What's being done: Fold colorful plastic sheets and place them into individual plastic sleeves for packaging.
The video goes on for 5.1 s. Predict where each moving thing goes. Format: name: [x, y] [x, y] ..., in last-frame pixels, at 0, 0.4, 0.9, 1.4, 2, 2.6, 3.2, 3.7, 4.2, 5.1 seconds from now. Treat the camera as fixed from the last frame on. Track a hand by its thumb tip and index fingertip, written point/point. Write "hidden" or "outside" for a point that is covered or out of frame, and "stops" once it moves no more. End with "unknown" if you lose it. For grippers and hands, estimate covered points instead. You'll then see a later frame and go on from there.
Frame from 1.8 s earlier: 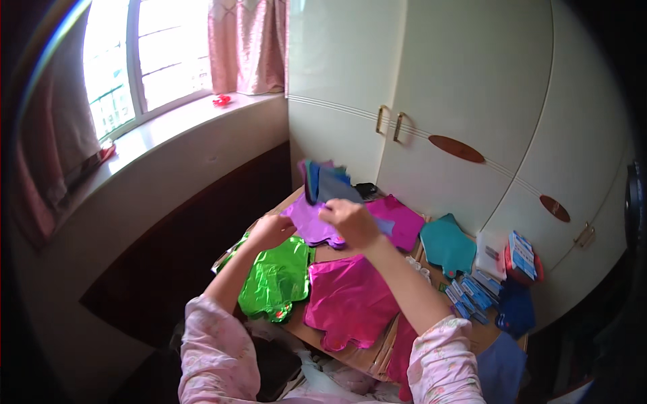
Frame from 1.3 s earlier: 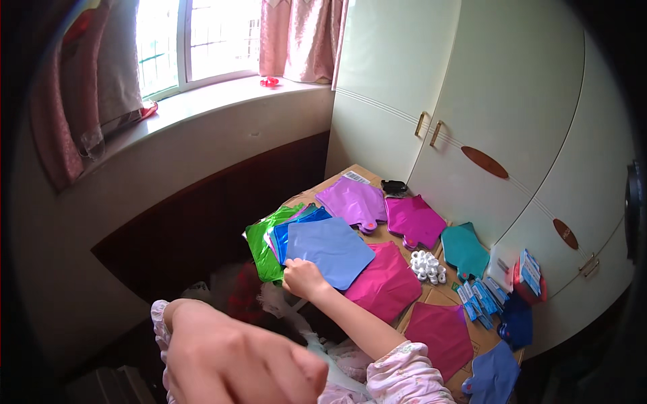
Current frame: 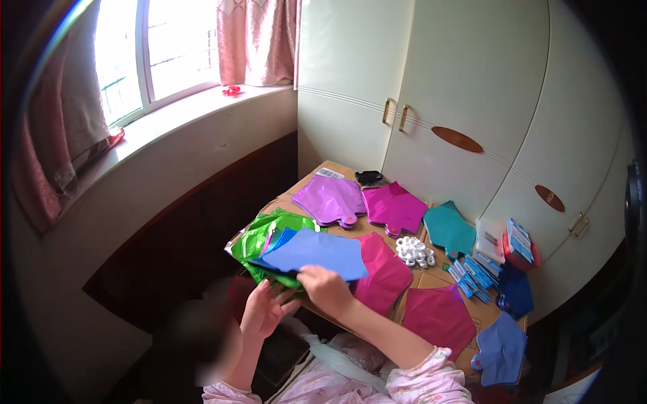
stack of colorful star-shaped foil sheets: [308, 254] [309, 283] [306, 286] [418, 323] [434, 320] [415, 333] [425, 343] [420, 341] [421, 335] [422, 333]
left hand: [266, 280]/[281, 273] [265, 298]/[288, 294] [288, 310]/[290, 301] [384, 327]/[383, 324] [392, 339]/[393, 319] [396, 371]/[399, 378] [390, 377]/[387, 381] [399, 365]/[404, 380] [401, 357]/[410, 375] [402, 370]/[403, 377]
right hand: [306, 283]/[302, 278] [310, 331]/[305, 324] [339, 331]/[348, 303] [458, 333]/[461, 319] [464, 330]/[480, 317] [445, 329]/[457, 314] [453, 297]/[445, 300] [447, 296]/[447, 303] [446, 292]/[446, 297] [444, 284]/[444, 298]

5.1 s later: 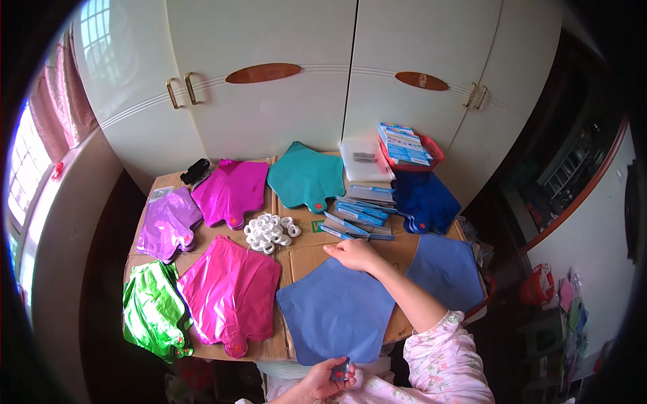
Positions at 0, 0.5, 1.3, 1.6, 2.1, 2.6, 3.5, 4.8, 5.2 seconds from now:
stack of colorful star-shaped foil sheets: [336, 313] [332, 309] [332, 298] [335, 296] [334, 296] [337, 297] [340, 298] [347, 295] [347, 296]
left hand: [342, 357]/[348, 364] [340, 358]/[346, 364] [347, 343]/[354, 351] [349, 339]/[358, 347] [351, 337]/[365, 342] [315, 310]/[302, 296] [304, 304]/[293, 308] [338, 309]/[332, 301] [340, 306]/[335, 299]
right hand: [327, 249]/[339, 259] [366, 284]/[369, 278] [352, 267]/[352, 252] [334, 291]/[331, 279] [325, 287]/[327, 258] [324, 288]/[325, 258] [324, 287]/[313, 271] [330, 291]/[320, 271] [334, 274]/[337, 272]

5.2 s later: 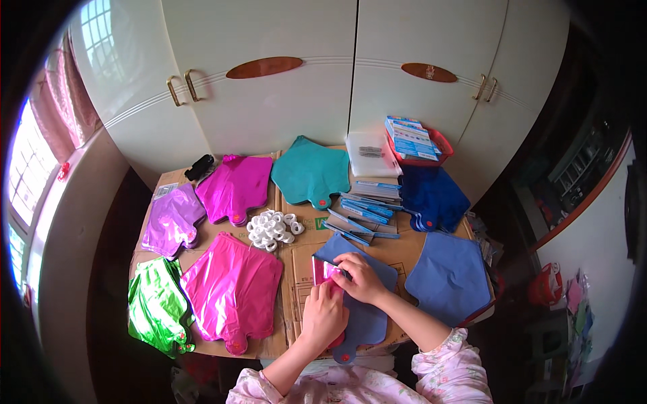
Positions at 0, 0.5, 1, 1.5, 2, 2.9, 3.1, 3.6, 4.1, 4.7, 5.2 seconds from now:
stack of colorful star-shaped foil sheets: [350, 295] [350, 295] [350, 295] [350, 294] [350, 293] [349, 293] [349, 293] [335, 298] stops
left hand: [342, 305]/[337, 298] [323, 312]/[324, 280] [328, 310]/[328, 278] [328, 310]/[327, 278] [321, 287]/[320, 259] [330, 345]/[325, 291] [326, 328]/[324, 274] [319, 332]/[308, 282] [325, 336]/[315, 283] [327, 340]/[325, 287] [327, 340]/[326, 287]
right hand: [337, 272]/[340, 271] [339, 271]/[345, 270] [342, 272]/[346, 270] [332, 311]/[335, 292] [333, 312]/[334, 292] [332, 321]/[334, 290] [331, 325]/[335, 290] [324, 337]/[320, 300] [324, 334]/[320, 297] [347, 263]/[356, 262] [360, 262]/[364, 263]

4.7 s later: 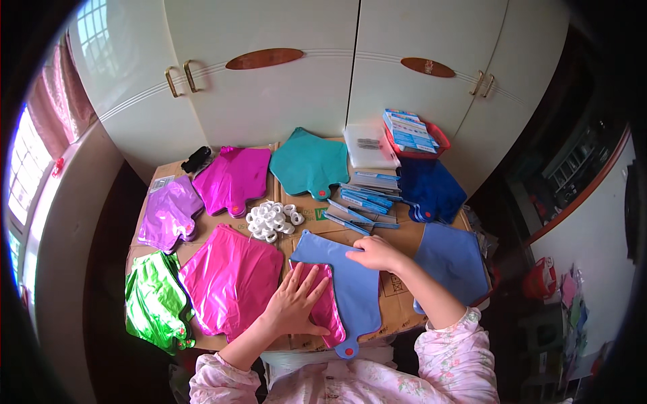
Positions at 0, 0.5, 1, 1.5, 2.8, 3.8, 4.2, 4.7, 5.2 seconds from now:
left hand: [328, 331]/[326, 277] [329, 331]/[327, 278] [333, 332]/[335, 284] [342, 328]/[336, 276] [316, 277]/[311, 275] [314, 279]/[309, 276] [312, 277]/[309, 276] [340, 293]/[349, 280] [327, 270]/[331, 247]
right hand: [347, 253]/[356, 253] [360, 253]/[364, 253] [363, 279]/[377, 260] [362, 294]/[366, 269] [346, 311]/[343, 293] [342, 316]/[339, 298] stops

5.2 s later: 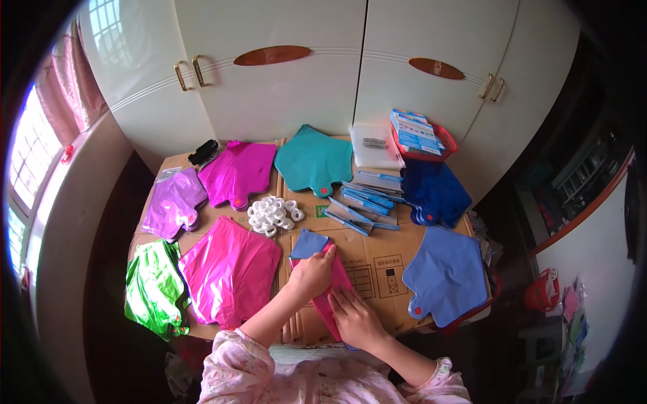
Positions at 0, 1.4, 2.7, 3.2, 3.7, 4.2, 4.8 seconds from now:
left hand: [324, 268]/[330, 245] [312, 276]/[304, 273] [327, 282]/[332, 255] [328, 267]/[320, 235] [332, 276]/[319, 236] [336, 277]/[323, 236] [336, 276]/[326, 236]
right hand: [336, 315]/[333, 296] [336, 314]/[334, 296] [337, 317]/[332, 297] [338, 316]/[332, 297] [359, 307]/[354, 303] [343, 270]/[345, 262] [364, 313]/[365, 293]

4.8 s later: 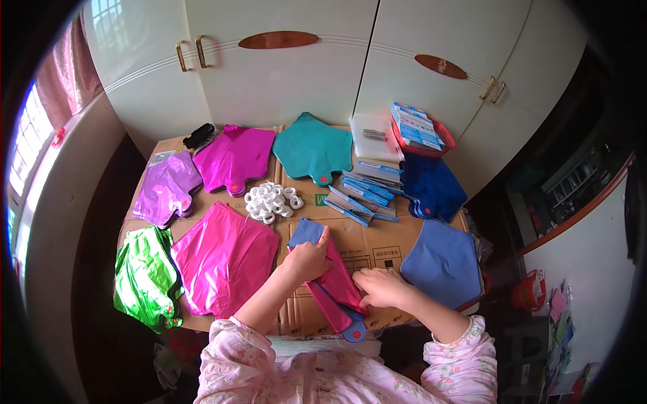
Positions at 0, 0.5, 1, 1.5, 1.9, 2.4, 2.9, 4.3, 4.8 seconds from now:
left hand: [334, 266]/[324, 226] [331, 267]/[324, 227] [320, 308]/[332, 294] [318, 309]/[332, 294] [320, 314]/[334, 296] [317, 312]/[328, 297] [319, 291]/[308, 263] [311, 263]/[303, 259] [324, 277]/[332, 264]
right hand: [361, 304]/[363, 284] [364, 315]/[342, 298] [350, 321]/[346, 304] [365, 322]/[361, 312] [366, 332]/[362, 321] [343, 301]/[337, 289] [339, 302]/[331, 290] stops

